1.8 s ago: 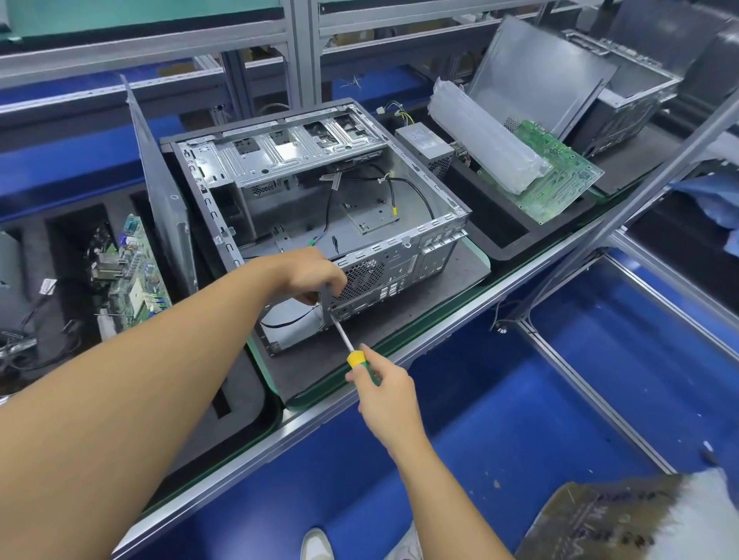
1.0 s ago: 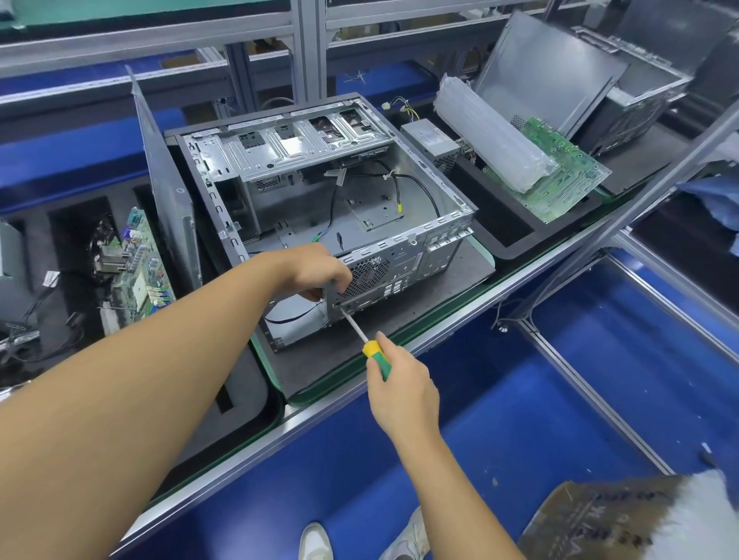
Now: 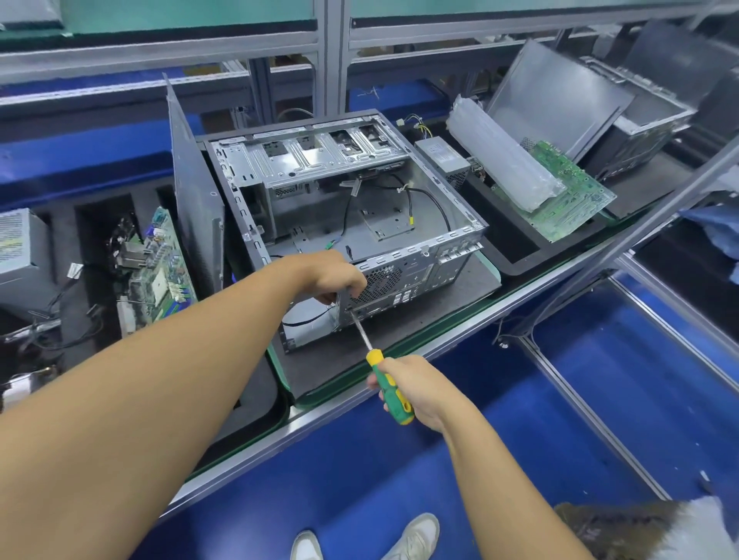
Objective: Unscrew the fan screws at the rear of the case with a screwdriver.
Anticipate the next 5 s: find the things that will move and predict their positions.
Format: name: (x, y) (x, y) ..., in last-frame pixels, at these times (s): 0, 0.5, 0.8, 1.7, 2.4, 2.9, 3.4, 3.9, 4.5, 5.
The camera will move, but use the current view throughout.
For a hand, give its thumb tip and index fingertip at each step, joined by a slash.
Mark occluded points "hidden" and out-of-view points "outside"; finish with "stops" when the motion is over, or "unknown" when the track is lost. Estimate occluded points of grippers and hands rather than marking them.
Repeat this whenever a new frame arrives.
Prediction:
left hand: (354, 296)/(343, 283) (352, 297)/(342, 282) (351, 298)/(341, 284) (352, 298)/(341, 281) (354, 297)/(343, 283) (354, 295)/(344, 282) (353, 295)/(343, 285) (354, 295)/(342, 284) (359, 291)/(339, 290) (371, 297)/(369, 316)
right hand: (378, 366)/(371, 384) (391, 363)/(381, 383) (378, 374)/(395, 372) (388, 374)/(374, 385) (384, 372)/(391, 371) (384, 377)/(396, 373) (378, 376)/(385, 378) (380, 374)/(378, 382) (376, 368)/(382, 367) (375, 368)/(383, 365)

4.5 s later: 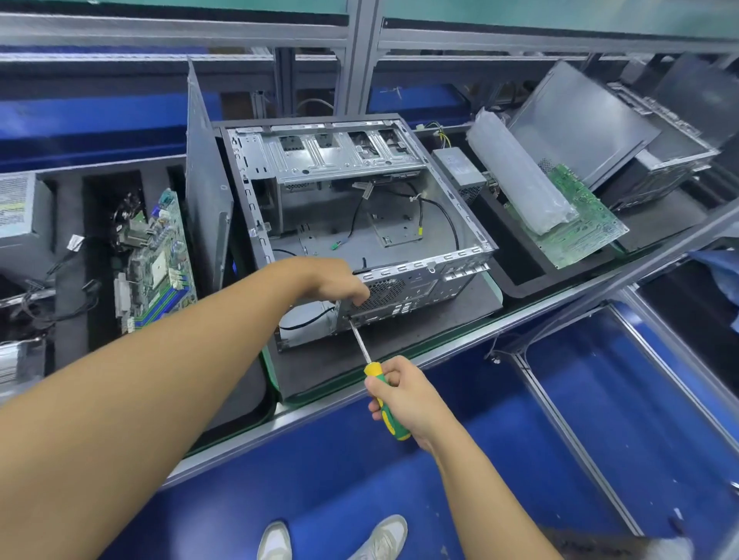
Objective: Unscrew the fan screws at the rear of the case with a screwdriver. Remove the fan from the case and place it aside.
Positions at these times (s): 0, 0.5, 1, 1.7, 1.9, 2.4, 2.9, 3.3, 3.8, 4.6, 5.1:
yellow and green screwdriver: (376, 378) (379, 380) (381, 376) (476, 344) (532, 303) (591, 253) (533, 180) (479, 171) (505, 160) (547, 152) (471, 207)
black cooling fan: hidden (353, 263) (353, 263) (353, 263) (353, 263) (353, 263) (353, 263) (360, 261) (463, 145) (537, 169) (469, 211)
left hand: (360, 301)/(340, 297) (372, 311)/(367, 329) (356, 317)/(354, 322) (444, 323)/(453, 327) (496, 295)/(503, 300) (509, 267)/(510, 264) (496, 185)/(491, 186) (387, 272)/(324, 244) (464, 179)/(467, 126) (474, 191)/(463, 187) (455, 216)/(449, 223)
right hand: (368, 378)/(374, 378) (366, 378)/(375, 375) (368, 376)/(375, 370) (463, 343)/(460, 344) (523, 293)/(516, 299) (583, 247)/(579, 253) (509, 184)/(516, 184) (460, 177)/(461, 179) (489, 145)/(478, 165) (531, 163)/(550, 165) (474, 213)/(473, 205)

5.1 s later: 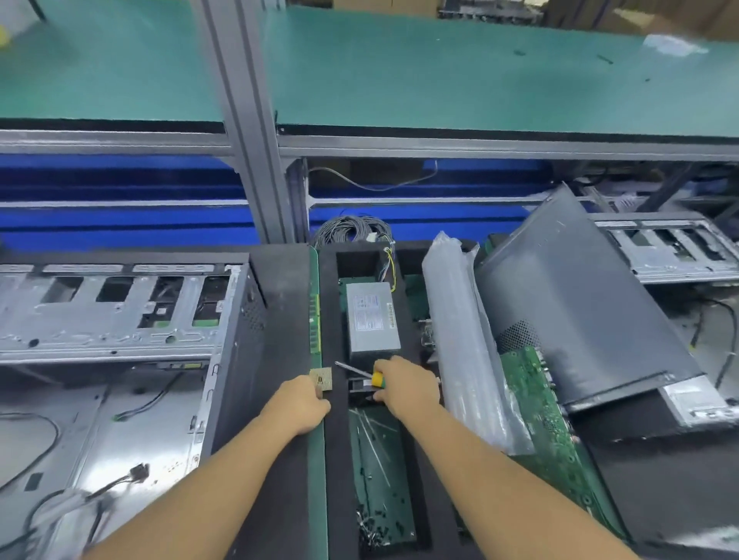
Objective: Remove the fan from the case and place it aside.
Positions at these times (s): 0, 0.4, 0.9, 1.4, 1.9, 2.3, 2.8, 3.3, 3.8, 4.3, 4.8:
yellow and green screwdriver: (375, 379) (366, 384) (244, 358) (88, 354) (82, 292) (68, 288) (53, 292) (83, 287) (88, 283) (61, 291) (62, 288)
black cooling fan: (364, 388) hidden hidden hidden hidden hidden hidden hidden hidden (341, 403) (341, 403)
left hand: (319, 403)/(318, 405) (313, 395)/(324, 391) (177, 380)/(190, 383) (64, 339)/(105, 343) (122, 366)/(136, 375) (130, 354)/(127, 364) (77, 346)/(76, 371) (88, 286)/(94, 275) (101, 290)/(91, 286) (98, 307)/(89, 291) (94, 306)/(96, 298)
right hand: (375, 391)/(379, 377) (367, 392)/(369, 377) (233, 364)/(218, 349) (92, 373)/(117, 343) (79, 257)/(101, 254) (58, 256)/(77, 250) (38, 266)/(50, 251) (48, 242)/(77, 231) (62, 234)/(114, 235) (7, 275)/(34, 261) (31, 275)/(24, 270)

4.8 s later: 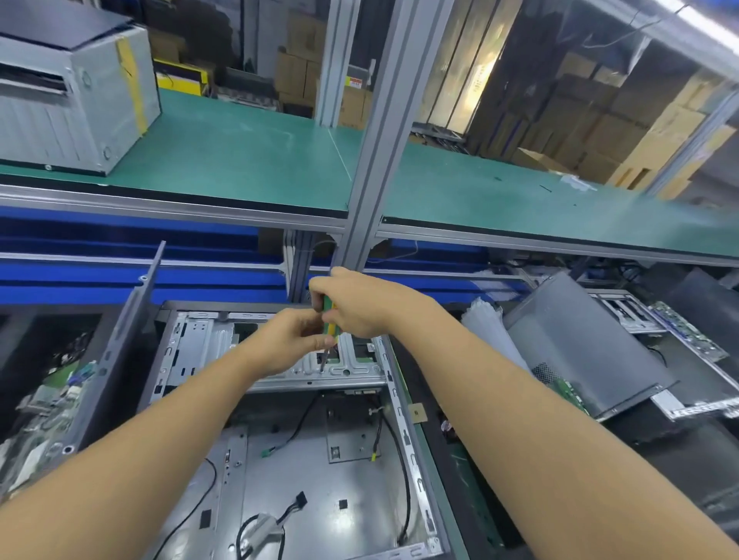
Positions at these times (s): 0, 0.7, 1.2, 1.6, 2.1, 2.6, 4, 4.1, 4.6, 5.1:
right hand: (325, 314)/(323, 310) (324, 320)/(315, 306) (348, 316)/(333, 313) (332, 297)/(336, 299) (328, 292)/(333, 293) (308, 296)/(326, 282) (325, 313)/(317, 288) (308, 305)/(321, 283) (333, 301)/(336, 280) (324, 295)/(326, 282)

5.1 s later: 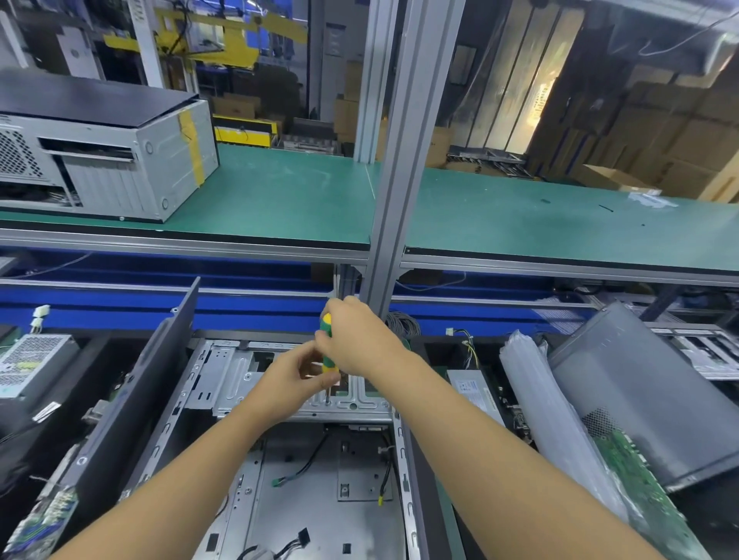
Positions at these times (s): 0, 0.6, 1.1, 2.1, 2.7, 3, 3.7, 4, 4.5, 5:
yellow and green screwdriver: (328, 357) (327, 361) (324, 366) (331, 367) (332, 367) (350, 356) (578, 439) (607, 455) (486, 340) (409, 347)
left hand: (339, 376)/(339, 359) (316, 387)/(323, 374) (328, 402)/(324, 402) (320, 406)/(327, 401) (328, 400)/(324, 397) (329, 398)/(323, 395) (497, 483)/(494, 493) (492, 500)/(496, 506) (414, 363)/(428, 364) (338, 385)/(347, 369)
right hand: (320, 329)/(326, 315) (323, 338)/(316, 323) (314, 342)/(308, 325) (325, 346)/(322, 324) (316, 339)/(334, 320) (353, 330)/(351, 317) (589, 421)/(602, 423) (625, 437)/(635, 440) (503, 302)/(509, 307) (405, 317)/(417, 316)

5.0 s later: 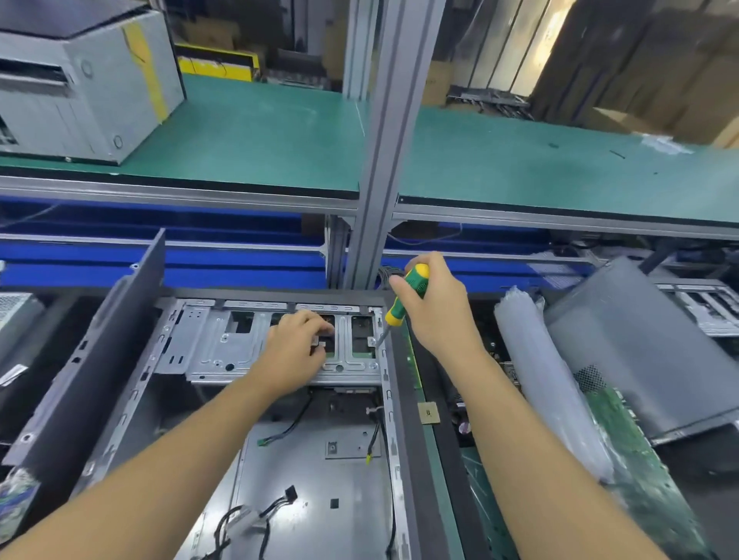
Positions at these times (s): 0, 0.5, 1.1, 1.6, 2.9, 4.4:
yellow and green screwdriver: (400, 307) (395, 303) (395, 299) (382, 297) (379, 305) (381, 305)
left hand: (323, 346)/(334, 329) (369, 350)/(368, 329) (371, 335)/(371, 332) (361, 334)/(370, 331) (367, 339)/(372, 332) (369, 339)/(372, 331)
right hand: (396, 274)/(410, 273) (391, 270)/(405, 269) (390, 266)/(405, 264) (366, 277)/(384, 267) (374, 274)/(389, 271) (389, 286)/(388, 281)

